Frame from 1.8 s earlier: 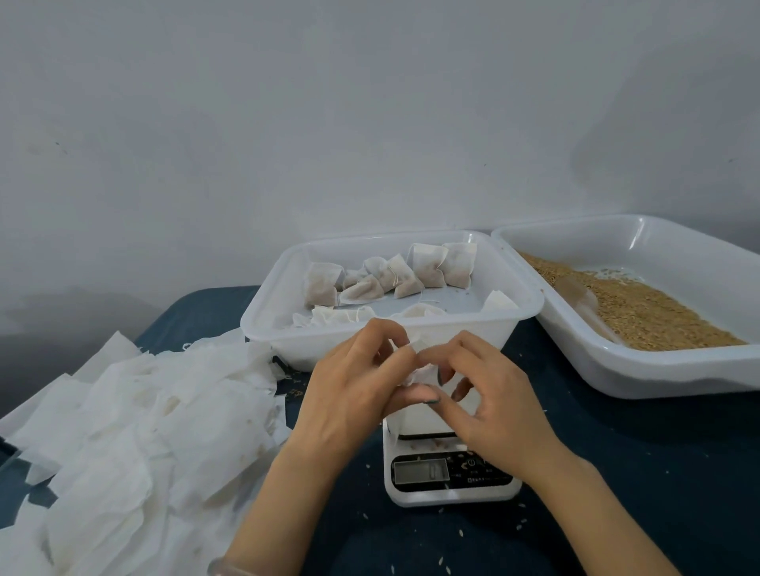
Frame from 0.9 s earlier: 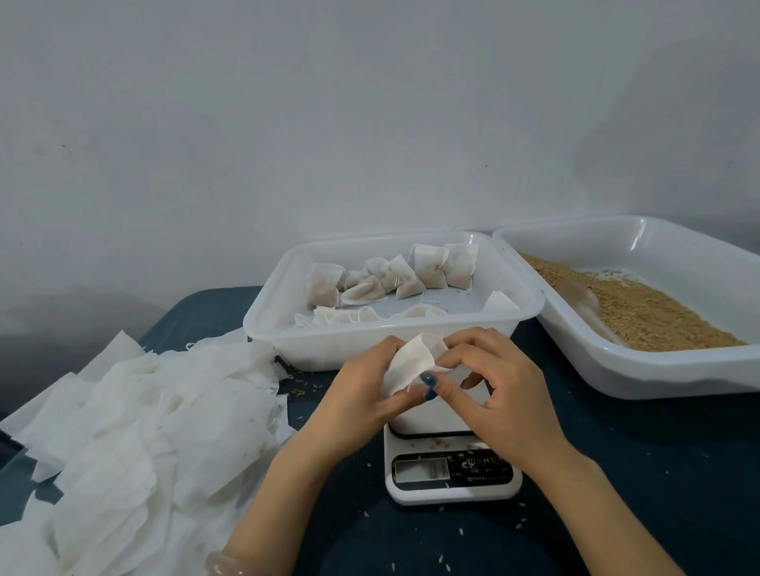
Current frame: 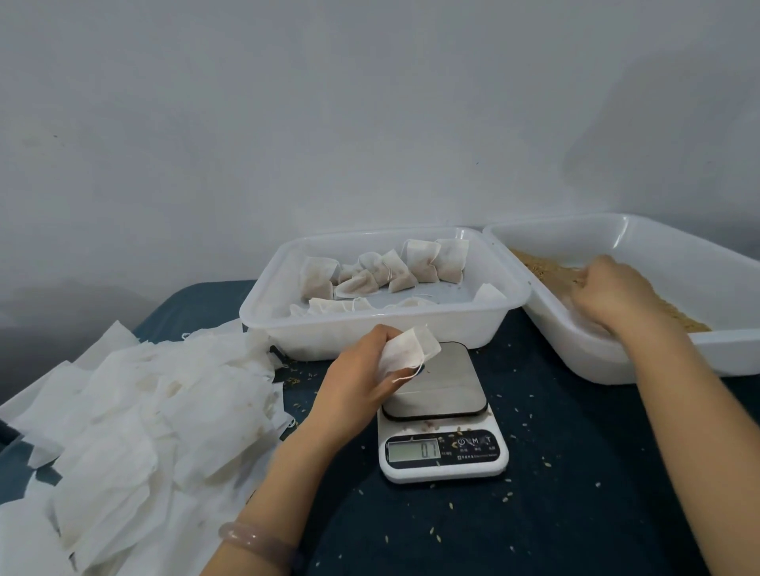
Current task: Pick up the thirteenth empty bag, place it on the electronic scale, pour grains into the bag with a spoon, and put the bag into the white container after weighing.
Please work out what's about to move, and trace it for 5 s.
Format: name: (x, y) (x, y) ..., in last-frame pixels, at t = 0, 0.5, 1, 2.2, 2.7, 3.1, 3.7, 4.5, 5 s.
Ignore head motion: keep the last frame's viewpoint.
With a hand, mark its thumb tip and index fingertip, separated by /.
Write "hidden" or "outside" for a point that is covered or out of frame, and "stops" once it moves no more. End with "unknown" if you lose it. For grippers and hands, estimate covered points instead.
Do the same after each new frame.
white drawstring filter bag: (406, 353) (405, 354) (404, 353) (392, 340) (393, 343) (385, 344) (392, 350) (379, 346) (371, 339)
clear plastic scoop: (572, 299) (571, 289) (565, 293) (608, 248) (516, 276) (491, 278) (476, 271) (487, 274) (526, 255)
left hand: (415, 366)/(404, 349) (412, 367)/(403, 350) (412, 366)/(403, 349) (409, 346)/(399, 335) (407, 353)/(396, 333) (412, 347)/(396, 329) (420, 359)/(409, 330) (413, 342)/(405, 331) (388, 319)/(398, 330)
right hand: (577, 283)/(590, 286) (583, 304)/(593, 310) (575, 302)/(589, 323) (710, 239)/(670, 249) (611, 233)/(572, 246) (583, 206)/(541, 231) (567, 165)/(524, 219) (611, 183)/(550, 223) (638, 253)/(637, 264)

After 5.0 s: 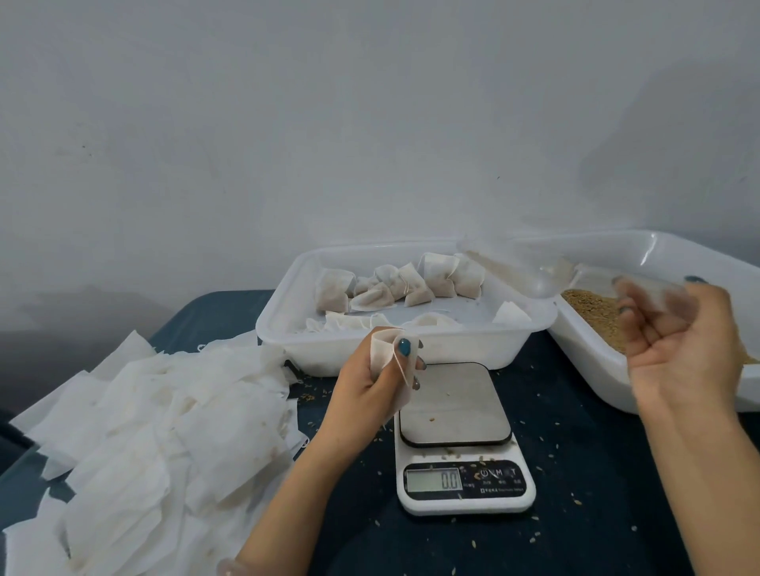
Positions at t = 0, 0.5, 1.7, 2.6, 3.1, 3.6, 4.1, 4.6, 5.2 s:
white drawstring filter bag: (392, 361) (396, 364) (433, 394) (431, 396) (431, 396) (445, 398) (464, 365) (621, 308) (618, 315)
clear plastic scoop: (558, 278) (598, 298) (601, 318) stops
left hand: (410, 341)/(420, 352) (387, 350)/(409, 354) (412, 357)/(413, 344) (388, 356)/(390, 353) (391, 355)/(386, 382) (438, 355)/(428, 365) (436, 357)/(439, 349) (405, 354)/(413, 350) (410, 357)/(418, 352)
right hand: (682, 279)/(681, 292) (619, 294)/(606, 281) (478, 364)/(488, 380) (484, 366)/(491, 380) (484, 365)/(492, 380) (412, 432)/(424, 349) (437, 379)/(437, 348) (613, 325)/(639, 328) (622, 335)/(649, 332)

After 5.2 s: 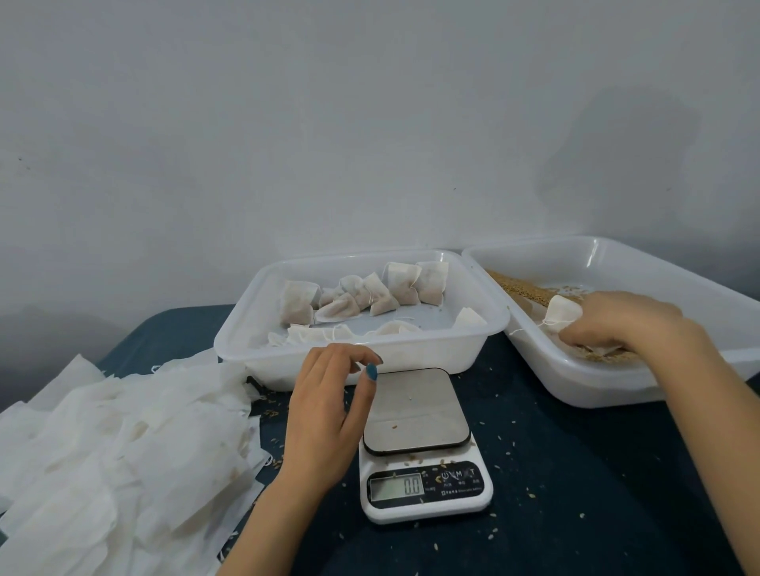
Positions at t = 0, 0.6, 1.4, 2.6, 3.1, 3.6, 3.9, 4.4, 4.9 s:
white drawstring filter bag: (563, 316) (585, 282) (420, 392) (380, 404) (381, 406) (365, 304) (372, 297) (346, 313) (358, 315)
left hand: (367, 366)/(376, 362) (369, 366)/(378, 363) (420, 385)/(424, 380) (342, 372)/(338, 360) (362, 379)/(347, 371) (351, 286)/(351, 263) (348, 284)/(372, 282) (346, 328)/(351, 326) (229, 399)/(210, 387)
right hand: (567, 334)/(590, 330) (562, 286)/(573, 313) (395, 417)/(413, 378) (449, 370)/(453, 401) (450, 371)/(456, 403) (451, 370)/(454, 401) (452, 372)/(452, 399) (452, 372)/(454, 402) (447, 375)/(450, 405)

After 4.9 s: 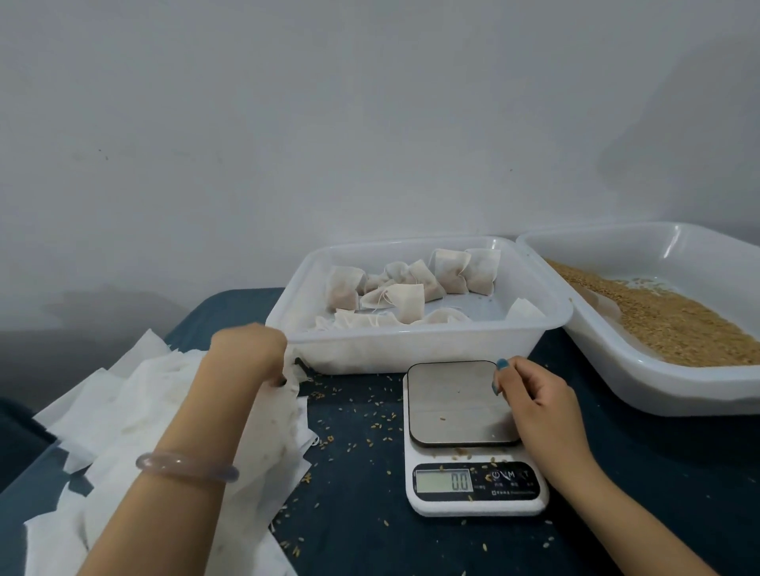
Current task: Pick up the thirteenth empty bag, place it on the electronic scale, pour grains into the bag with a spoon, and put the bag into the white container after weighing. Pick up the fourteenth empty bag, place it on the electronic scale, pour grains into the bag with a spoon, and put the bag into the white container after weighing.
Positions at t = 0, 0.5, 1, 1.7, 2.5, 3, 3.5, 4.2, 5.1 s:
white drawstring filter bag: hidden hidden hidden (431, 332) (442, 357) (443, 365) (446, 362) (444, 375) (456, 390)
left hand: (279, 378)/(262, 366) (278, 375)/(279, 374) (287, 364)/(287, 368) (399, 323)/(408, 302) (456, 369)/(454, 355) (449, 361)/(444, 360) (452, 359)/(446, 358) (448, 358)/(442, 360) (485, 426)/(475, 358)
right hand: (501, 369)/(503, 401) (499, 369)/(501, 402) (497, 368)/(501, 400) (481, 366)/(466, 369) (485, 364)/(472, 366) (474, 379)/(468, 365) (482, 375)/(489, 369) (448, 411)/(459, 377) (477, 384)/(486, 396)

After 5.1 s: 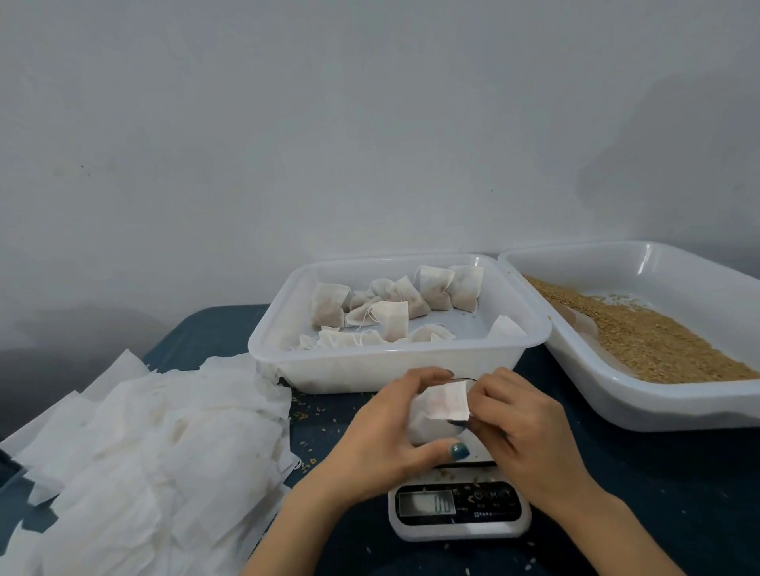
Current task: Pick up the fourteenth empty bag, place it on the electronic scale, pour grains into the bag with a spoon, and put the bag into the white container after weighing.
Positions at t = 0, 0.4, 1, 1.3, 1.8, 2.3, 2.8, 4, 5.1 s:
clear plastic scoop: (587, 331) (587, 331) (583, 325) (582, 323) (600, 310) (589, 326) (612, 313) (526, 321) (504, 305)
white drawstring filter bag: (438, 410) (430, 413) (419, 402) (423, 403) (427, 409) (425, 406) (424, 402) (402, 380) (412, 398)
left hand: (466, 447)/(457, 377) (460, 435)/(460, 399) (432, 417)/(425, 400) (437, 422)/(435, 401) (434, 430)/(430, 411) (432, 427)/(430, 406) (431, 424)/(429, 403) (418, 390)/(406, 369) (444, 406)/(430, 376)
right hand: (459, 404)/(467, 416) (448, 412)/(449, 415) (579, 333)/(568, 319) (602, 346)/(600, 349) (613, 321)/(624, 344) (592, 330)/(586, 332) (677, 288)/(669, 295) (624, 247)/(585, 271) (604, 176)/(564, 229)

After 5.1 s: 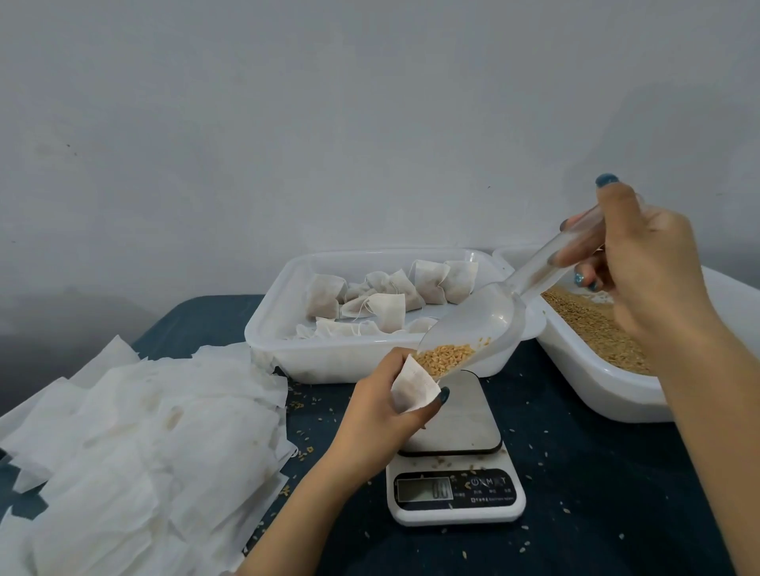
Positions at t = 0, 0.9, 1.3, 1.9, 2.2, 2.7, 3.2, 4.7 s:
clear plastic scoop: (508, 297) (568, 271) (578, 309) (586, 324) (591, 334) stops
white drawstring filter bag: (413, 387) (393, 366) (399, 370) (417, 384) (431, 394) (425, 403) (424, 404) hidden
left hand: (446, 394)/(432, 366) (419, 366)/(417, 354) (416, 354)/(429, 373) (405, 348)/(418, 343) (411, 368)/(426, 366) (391, 364)/(398, 364) (391, 363)/(390, 365) (386, 298)/(389, 321)
right hand: (609, 173)/(568, 224) (665, 280)/(628, 276) (588, 308)/(586, 300) (509, 317)/(504, 309) (470, 368)/(481, 379) (484, 377)/(499, 394) stops

